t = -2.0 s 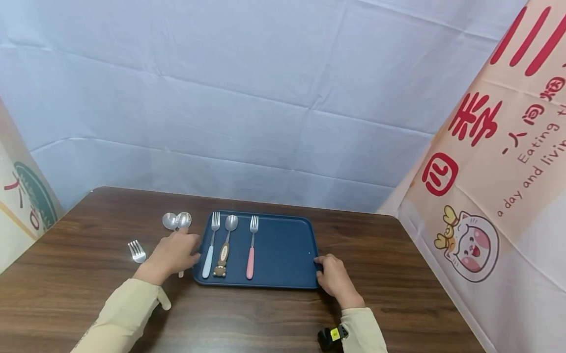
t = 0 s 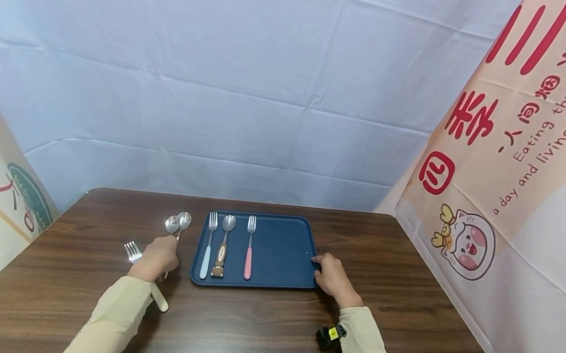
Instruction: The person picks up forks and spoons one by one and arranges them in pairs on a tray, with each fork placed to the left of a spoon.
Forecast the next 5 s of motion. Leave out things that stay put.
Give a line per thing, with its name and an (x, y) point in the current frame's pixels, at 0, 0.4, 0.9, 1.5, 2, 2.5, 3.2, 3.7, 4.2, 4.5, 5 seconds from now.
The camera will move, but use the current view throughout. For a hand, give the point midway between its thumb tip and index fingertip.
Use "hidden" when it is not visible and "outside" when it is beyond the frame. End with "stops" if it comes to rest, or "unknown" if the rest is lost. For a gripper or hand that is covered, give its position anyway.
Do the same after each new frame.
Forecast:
all-steel spoon: (166, 245) (165, 245) (163, 246) (160, 243) (159, 242) (158, 241) (176, 239) (185, 238) (199, 238) (211, 238) (223, 238)
left hand: (177, 258) (175, 260) (173, 261) (172, 260) (171, 257) (169, 256) (185, 253) (196, 253) (211, 253) (224, 257) (233, 251)

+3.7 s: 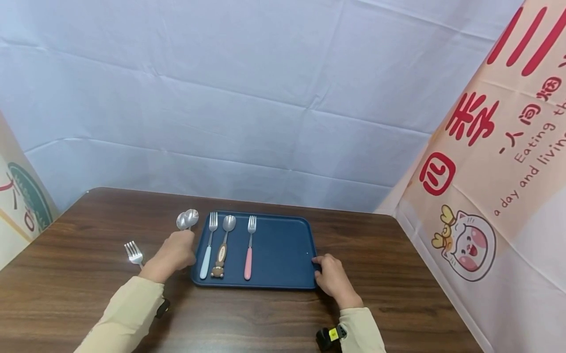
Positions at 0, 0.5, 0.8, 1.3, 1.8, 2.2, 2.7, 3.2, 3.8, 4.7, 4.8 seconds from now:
all-steel spoon: (186, 238) (199, 238) (211, 238) (223, 238) (233, 240) (243, 242) (251, 243) (259, 247) (262, 248) stops
left hand: (196, 253) (211, 254) (224, 257) (233, 251) (243, 254) (253, 257) (262, 256) (269, 262) (274, 261) stops

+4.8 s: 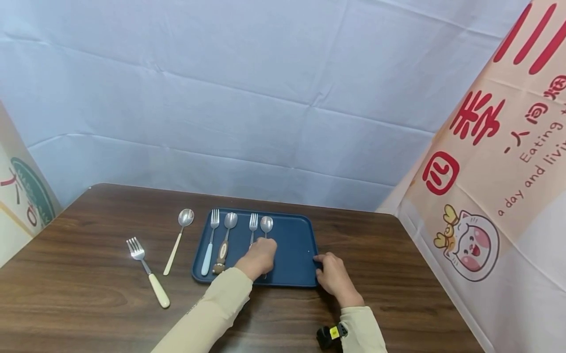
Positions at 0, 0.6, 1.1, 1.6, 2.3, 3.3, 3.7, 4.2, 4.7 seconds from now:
left hand: (276, 258) (278, 255) (279, 266) (280, 268) (267, 262) (235, 266) (223, 272) (205, 280) (201, 283)

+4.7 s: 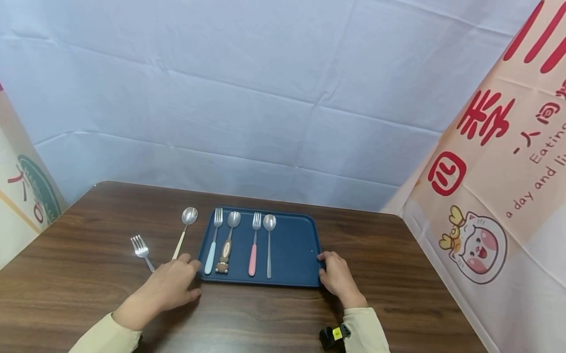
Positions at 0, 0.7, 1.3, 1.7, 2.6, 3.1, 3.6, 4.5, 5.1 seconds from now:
cream-handled fork: (152, 270) (152, 270) (147, 271) (143, 271) (143, 262) (141, 263) (149, 259) (186, 247) (207, 243)
left hand: (204, 282) (181, 283) unknown

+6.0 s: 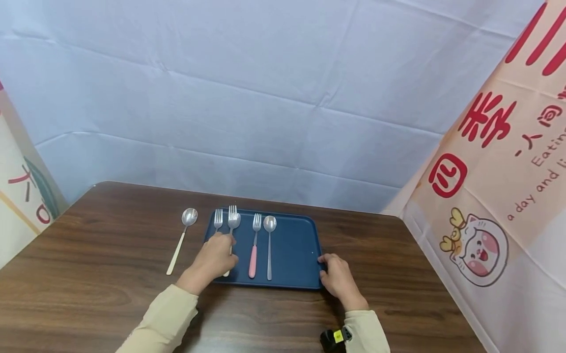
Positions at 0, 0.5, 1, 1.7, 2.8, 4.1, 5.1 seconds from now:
cream-handled fork: (230, 241) (239, 243) (256, 244) (273, 249) (287, 254) stops
left hand: (241, 250) (252, 252) (267, 253) (284, 259) (296, 266) (301, 263) (296, 265)

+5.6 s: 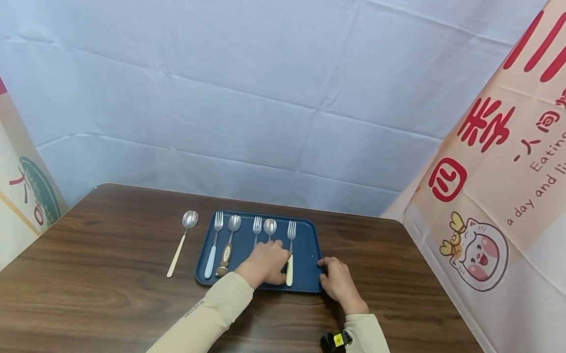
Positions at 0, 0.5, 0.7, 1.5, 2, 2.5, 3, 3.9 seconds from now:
left hand: (292, 268) (275, 262) (262, 261) (225, 249) (210, 248) (196, 253) (189, 254) (183, 257)

